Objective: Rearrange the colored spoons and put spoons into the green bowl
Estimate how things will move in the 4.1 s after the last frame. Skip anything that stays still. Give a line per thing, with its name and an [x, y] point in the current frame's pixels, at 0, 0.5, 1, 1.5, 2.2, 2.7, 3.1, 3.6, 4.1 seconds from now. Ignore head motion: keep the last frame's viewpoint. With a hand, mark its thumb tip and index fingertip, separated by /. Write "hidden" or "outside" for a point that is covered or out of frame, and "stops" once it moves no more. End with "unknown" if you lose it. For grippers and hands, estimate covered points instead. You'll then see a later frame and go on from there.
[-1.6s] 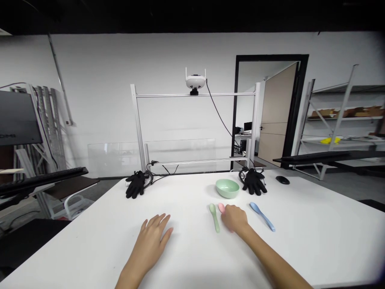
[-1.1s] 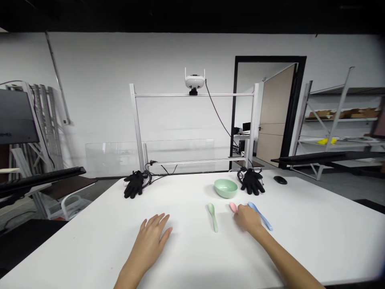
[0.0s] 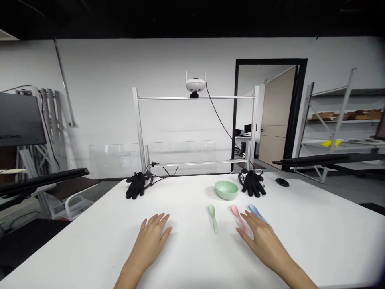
pink spoon: [240, 218] [240, 218] [239, 218] [238, 205] [229, 188] [229, 190] [229, 192] stops
right hand: [240, 229]/[239, 213] [239, 220]/[239, 216] [242, 220]/[244, 223] [242, 209]/[244, 215] [232, 188]/[234, 190] unknown

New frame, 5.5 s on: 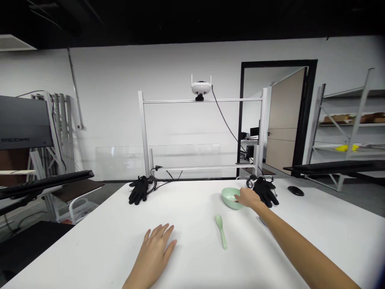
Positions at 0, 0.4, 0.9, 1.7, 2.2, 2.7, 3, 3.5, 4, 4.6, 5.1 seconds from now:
pink spoon: hidden [238, 200] [240, 194] [286, 226] [282, 229] stops
blue spoon: [274, 231] [274, 231] [274, 231] [274, 231] [274, 231] [274, 231] [275, 231] [270, 226] [251, 228] stops
right hand: [237, 197]/[241, 196] [235, 202]/[242, 196] [237, 194]/[244, 199] [289, 228]/[295, 239] [286, 231]/[293, 241] [273, 219]/[287, 236] [272, 226]/[279, 231] [272, 230]/[271, 227] [254, 230]/[256, 233] stops

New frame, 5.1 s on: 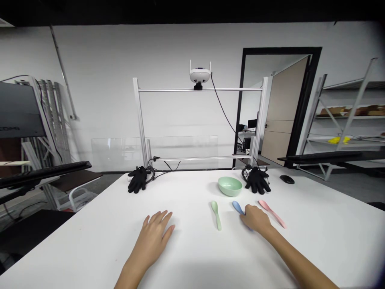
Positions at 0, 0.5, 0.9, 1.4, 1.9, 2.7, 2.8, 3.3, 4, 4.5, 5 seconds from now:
right hand: [246, 215]/[247, 217] [245, 215]/[248, 217] [245, 215]/[248, 217] [244, 215]/[248, 217] [242, 211]/[249, 218] [253, 205]/[258, 210] [254, 205]/[258, 210] [251, 210]/[253, 204] [251, 214]/[252, 207] [260, 203]/[264, 206] [270, 211]/[275, 218]

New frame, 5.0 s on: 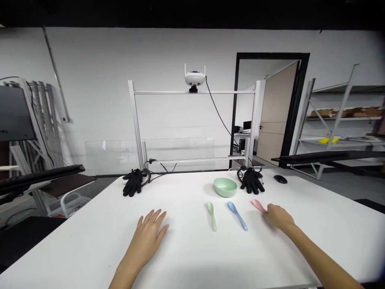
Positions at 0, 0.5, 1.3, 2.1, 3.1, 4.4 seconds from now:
pink spoon: [264, 211] [252, 194] [226, 187] [227, 189] hidden [229, 190]
right hand: [264, 211]/[269, 217] [253, 194]/[256, 202] [222, 184]/[230, 186] [226, 190]/[229, 186] [227, 184]/[231, 186] [241, 203]/[242, 198]

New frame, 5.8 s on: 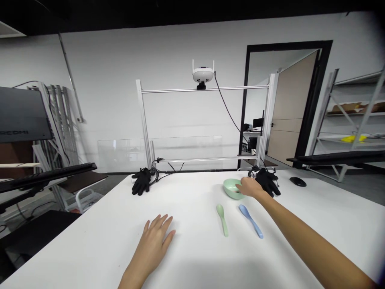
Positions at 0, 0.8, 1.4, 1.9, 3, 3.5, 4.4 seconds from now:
pink spoon: hidden [238, 190] [250, 191] [259, 211] [257, 217] stops
right hand: [238, 185]/[243, 188] [234, 188]/[242, 186] [251, 194]/[255, 199] [262, 214]/[267, 221] [261, 219]/[264, 226] [261, 219]/[265, 227] [251, 217]/[251, 214]

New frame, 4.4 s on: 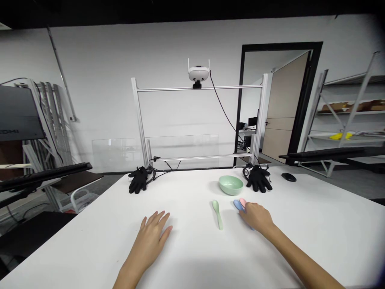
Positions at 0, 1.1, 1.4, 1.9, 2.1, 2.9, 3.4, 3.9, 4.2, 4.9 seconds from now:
blue spoon: [244, 213] [266, 203] [268, 207] stops
right hand: [244, 211]/[244, 208] [269, 206]/[271, 208] [271, 209]/[272, 210] [270, 210]/[273, 212] [269, 210]/[273, 213] [250, 199]/[252, 195] [244, 212]/[242, 203] [245, 212]/[243, 206] [245, 208]/[244, 206] [252, 212]/[255, 217]

